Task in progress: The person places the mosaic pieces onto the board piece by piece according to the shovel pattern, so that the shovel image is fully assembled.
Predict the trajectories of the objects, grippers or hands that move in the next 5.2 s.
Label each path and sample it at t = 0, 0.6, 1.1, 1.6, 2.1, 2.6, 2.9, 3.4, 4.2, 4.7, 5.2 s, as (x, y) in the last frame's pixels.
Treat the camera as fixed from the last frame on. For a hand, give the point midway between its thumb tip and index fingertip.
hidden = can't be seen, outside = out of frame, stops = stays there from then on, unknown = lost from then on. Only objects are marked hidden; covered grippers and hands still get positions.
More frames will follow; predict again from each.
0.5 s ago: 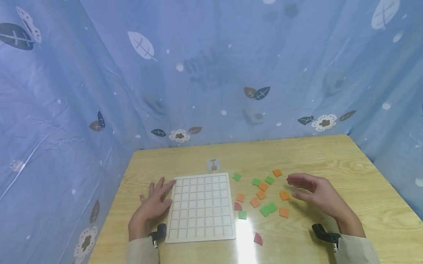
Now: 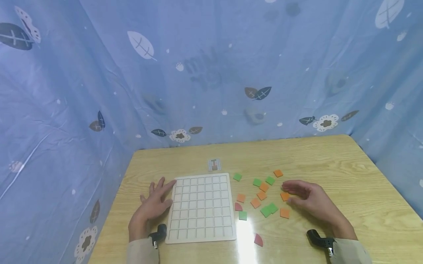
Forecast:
orange square mosaic tile: (285, 197) (285, 197) (287, 196) (277, 181) (248, 170) (219, 170) (206, 173) (202, 183) (201, 188) stops
right hand: (287, 194) (288, 196) (290, 194) (281, 181) (252, 170) (221, 168) (207, 172) (203, 183) (202, 188) (205, 184) (226, 187)

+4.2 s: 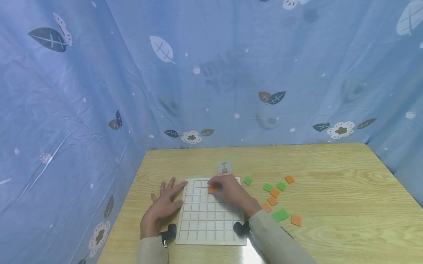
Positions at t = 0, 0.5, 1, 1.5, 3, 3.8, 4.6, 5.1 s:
right hand: (212, 189) (215, 186) (237, 190) (277, 200) (298, 220) (298, 222) (299, 220) (300, 217)

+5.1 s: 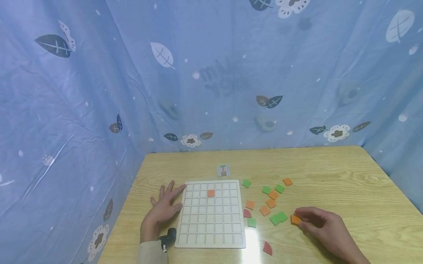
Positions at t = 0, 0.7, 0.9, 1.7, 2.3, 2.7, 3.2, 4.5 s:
orange square mosaic tile: (295, 219) (299, 217) (299, 215) (292, 201) (278, 190) (269, 186) (260, 179) (225, 182)
right hand: (298, 219) (303, 217) (303, 215) (296, 201) (282, 191) (274, 186) (264, 179) (226, 181)

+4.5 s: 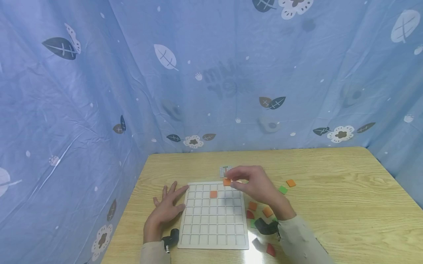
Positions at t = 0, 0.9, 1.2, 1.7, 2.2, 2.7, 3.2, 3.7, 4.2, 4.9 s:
orange square mosaic tile: (227, 183) (216, 195) (214, 197) (213, 201) stops
right hand: (229, 182) (218, 195) (215, 198) (213, 200) (213, 201) (212, 201) (213, 200) (228, 191) (251, 186) (284, 183)

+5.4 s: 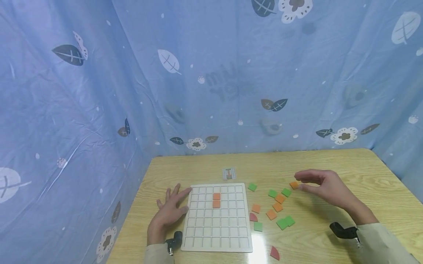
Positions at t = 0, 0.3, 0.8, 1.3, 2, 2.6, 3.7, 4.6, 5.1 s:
orange square mosaic tile: (294, 185) (294, 185) (294, 185) (293, 185) (295, 185) (294, 184) (280, 183) (250, 188) (236, 192)
right hand: (300, 182) (300, 181) (297, 180) (295, 182) (296, 185) (296, 184) (284, 182) (253, 188) (238, 192)

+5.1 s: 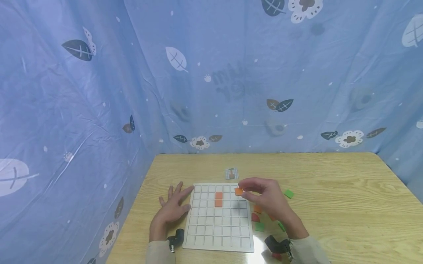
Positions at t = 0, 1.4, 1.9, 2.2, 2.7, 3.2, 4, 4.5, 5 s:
orange square mosaic tile: (239, 191) (220, 209) stops
right hand: (242, 192) (220, 209) (218, 211) (218, 211) (217, 212) (219, 211) (262, 210) (289, 215) (293, 220)

